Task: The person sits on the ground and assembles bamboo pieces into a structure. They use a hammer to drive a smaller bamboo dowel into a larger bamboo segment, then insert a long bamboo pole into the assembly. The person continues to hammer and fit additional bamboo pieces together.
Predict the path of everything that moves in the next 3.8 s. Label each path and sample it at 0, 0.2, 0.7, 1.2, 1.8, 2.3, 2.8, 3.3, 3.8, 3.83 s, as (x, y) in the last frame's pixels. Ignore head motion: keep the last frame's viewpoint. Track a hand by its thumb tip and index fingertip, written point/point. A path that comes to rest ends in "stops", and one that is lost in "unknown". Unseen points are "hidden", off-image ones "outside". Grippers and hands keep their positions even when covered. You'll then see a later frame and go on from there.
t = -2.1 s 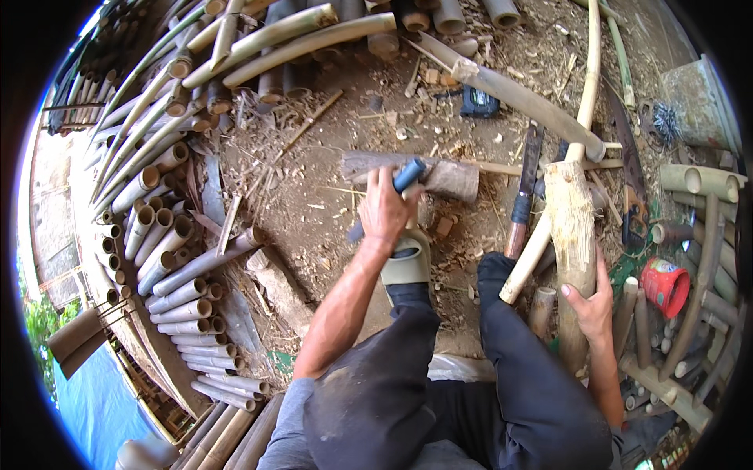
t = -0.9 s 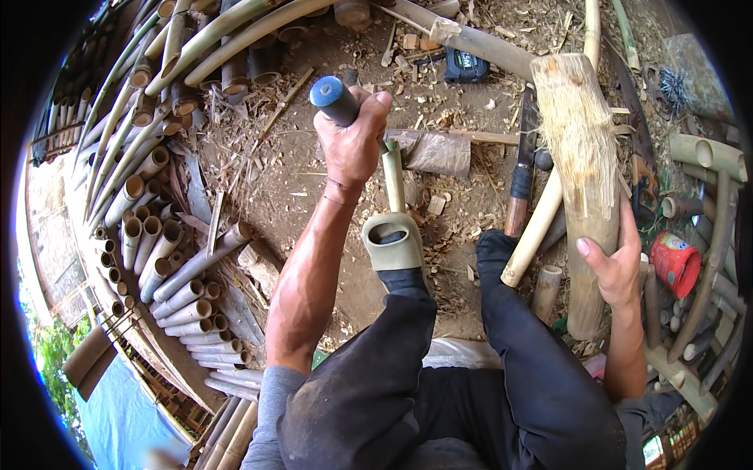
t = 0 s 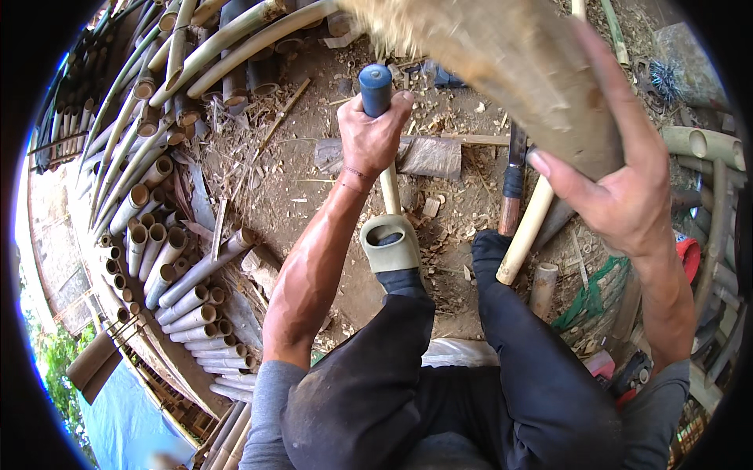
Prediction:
blue-handled chisel: (376, 103) (373, 104) (425, 224) (428, 214) (439, 207) (361, 157) (319, 228) (323, 254) stops
frayed wooden club mallet: (518, 65) (477, 74) (600, 209) (610, 206) (613, 304) (534, 284) (597, 261) (589, 251) stops
long pale bamboo pole with crosspiece: (541, 200) (541, 200) (541, 200) (541, 200) (541, 200) (541, 200) (541, 200) (621, 115) (579, 90) (571, 91)
left hand: (405, 98)/(398, 113) (405, 100)/(395, 118) (447, 241)/(441, 228) (452, 234)/(445, 221) (458, 221)/(449, 209) (376, 137)/(374, 138) (320, 235)/(315, 220) (297, 206)/(282, 202) (397, 183)/(377, 166) (392, 176)/(370, 155)
right hand: (549, 159)/(557, 36) (553, 162)/(559, 48) (590, 283)/(620, 220) (593, 288)/(625, 228) (552, 312)/(576, 246) (542, 317)/(565, 255) (577, 276)/(612, 267) (521, 179)/(549, 170) (480, 192)/(494, 187) (480, 193)/(495, 188)

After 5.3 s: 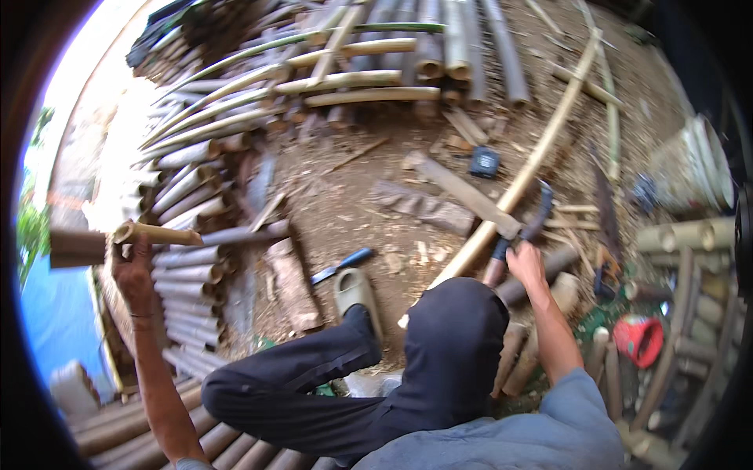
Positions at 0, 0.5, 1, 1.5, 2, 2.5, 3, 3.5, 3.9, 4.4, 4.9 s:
short bamboo piece with angled ends: (159, 235) (220, 315) (259, 310) (264, 314) (267, 314) (271, 314) (265, 319) (262, 320) (295, 324) (305, 328) (299, 325)
machete with wooden handle: (497, 261) (428, 236) (325, 200) (265, 286) (255, 306) (259, 304) (266, 290) (275, 261) (264, 286) (253, 325) (250, 339)
left hand: (141, 249)/(140, 228) (212, 316)/(200, 309) (259, 317)/(243, 314) (262, 322)/(246, 322) (267, 325)/(251, 323) (273, 327)/(255, 324) (269, 326)/(248, 328) (263, 313)/(261, 313) (280, 311)/(300, 306) (289, 313)/(305, 310) (286, 319)/(299, 318)
right hand: (511, 251)/(522, 246) (534, 271)/(547, 255) (420, 238)/(409, 209) (304, 306)/(312, 296) (300, 310)/(306, 300) (300, 308)/(309, 299) (304, 315)/(309, 305) (313, 289)/(322, 286) (321, 313)/(323, 299) (308, 336)/(303, 325) (305, 343)/(302, 331)

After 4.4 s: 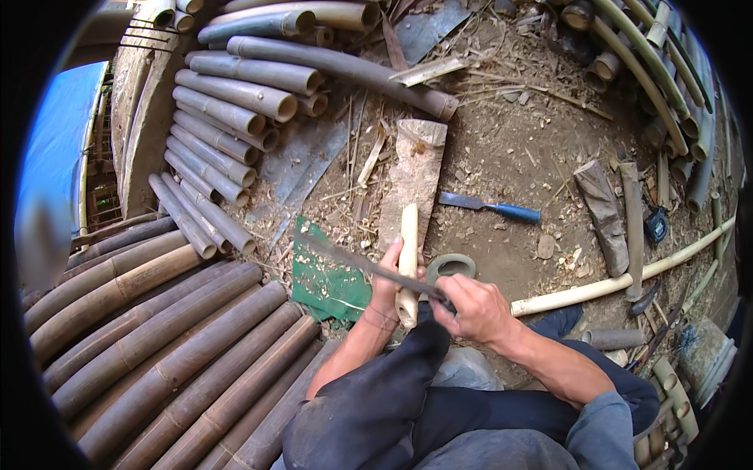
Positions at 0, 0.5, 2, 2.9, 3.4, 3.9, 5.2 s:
short bamboo piece with angled ends: (408, 264) (401, 256) (402, 269) (401, 268) (398, 266) (402, 268) (392, 271)
machete with wooden handle: (382, 271) (359, 290) (397, 256) (374, 291) (370, 289) (403, 242) (381, 258)
right hand: (438, 301)/(444, 288) (425, 306)/(434, 292) (433, 300)/(440, 290) (422, 317)/(430, 300) (424, 317)/(429, 300) (447, 277)/(453, 267) (424, 295)/(433, 282)

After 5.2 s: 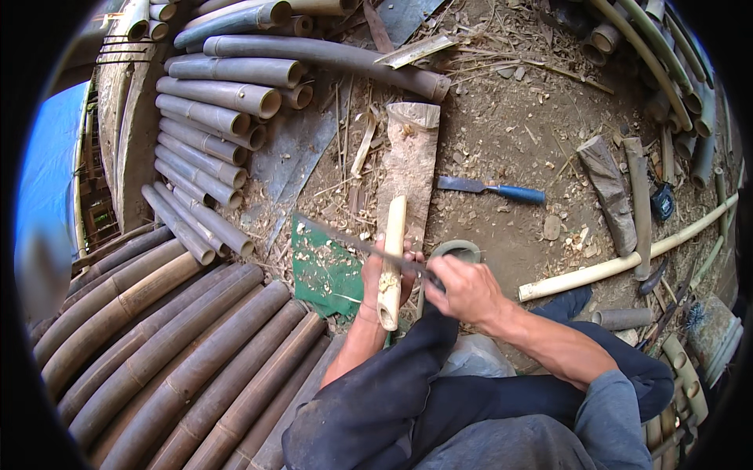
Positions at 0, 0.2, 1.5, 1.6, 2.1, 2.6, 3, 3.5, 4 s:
short bamboo piece with angled ends: (392, 262) (393, 259) (370, 243) (362, 241) (338, 183) (565, 228) (525, 267) (575, 310) (544, 271)
long pale bamboo pole with crosspiece: (660, 247) (660, 247) (660, 247) (660, 247) (660, 247) (685, 236) (661, 215) (684, 224) (693, 206)
machete with wooden handle: (379, 253) (364, 279) (406, 205) (417, 199) (497, 159) stops
left hand: (384, 234)/(407, 230) (380, 228)/(405, 224) (385, 245)/(367, 234) (373, 240)/(355, 230) (328, 173)/(313, 138) (582, 249)/(571, 231) (521, 286)/(523, 256) (585, 335)/(580, 302) (564, 264)/(551, 255)
right hand: (427, 286)/(435, 273) (425, 286)/(432, 274) (439, 240)/(448, 235) (441, 232)/(452, 225) (481, 181)/(494, 151) (634, 290)/(640, 268) (616, 248)/(618, 253) (639, 262)/(632, 264) (669, 244)/(674, 242)

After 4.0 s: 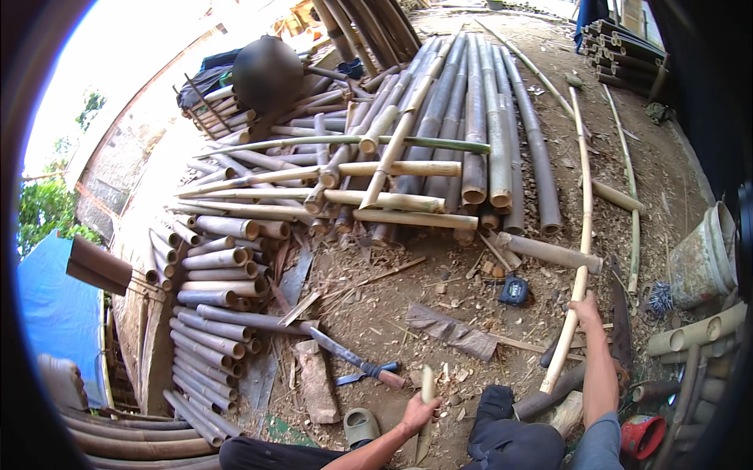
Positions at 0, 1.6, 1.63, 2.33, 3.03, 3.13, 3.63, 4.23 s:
short bamboo piece with angled ends: (426, 411) (430, 335) (430, 335) (418, 332) (339, 389) (330, 394) (394, 353) (437, 377)
long pale bamboo pole with crosspiece: (586, 235) (599, 210) stops
long green bamboo pole with crosspiece: (347, 140) (347, 140) (347, 140) (280, 177) (238, 285) (239, 288) (249, 306) (303, 322)
left hand: (438, 400)/(432, 399) (440, 340)/(430, 322) (440, 341)/(430, 323) (432, 328)/(424, 324) (334, 373)/(349, 372) (318, 380)/(327, 367) (321, 396)/(324, 403) (373, 403)/(377, 400)
right hand: (566, 299)/(573, 291) (452, 133)/(443, 116) (442, 141)/(432, 124) (415, 207)/(421, 194) (348, 420)/(354, 390) (354, 417)/(359, 389) (389, 357)/(391, 351) (429, 359)/(431, 352)

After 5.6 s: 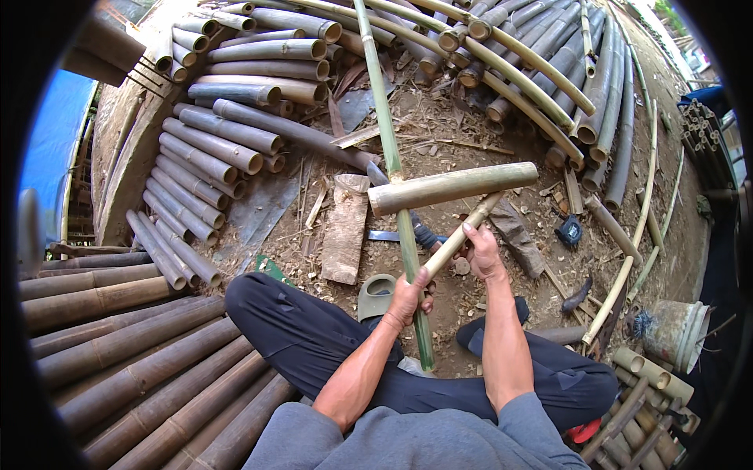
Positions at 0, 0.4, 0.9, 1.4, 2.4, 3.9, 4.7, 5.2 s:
short bamboo piece with angled ends: (459, 237) (452, 240) (455, 237) (464, 238) (457, 238) (479, 262) stops
long green bamboo pole with crosspiece: (391, 153) (384, 151) (383, 152) (391, 155) (386, 151) (409, 151) (407, 124) (366, 152)
left hand: (422, 265)/(432, 276) (393, 256)/(430, 278) (392, 254)/(429, 278) (398, 253)/(436, 274) (387, 255)/(436, 271) (437, 254)/(428, 255) (439, 237)/(434, 240) (410, 240)/(403, 233)
right hand: (466, 222)/(460, 224) (456, 229)/(453, 227) (456, 228)/(455, 223) (465, 226)/(466, 219) (501, 185)/(487, 177) (498, 225)/(510, 190) (502, 202)/(503, 147) (542, 247)/(536, 208)

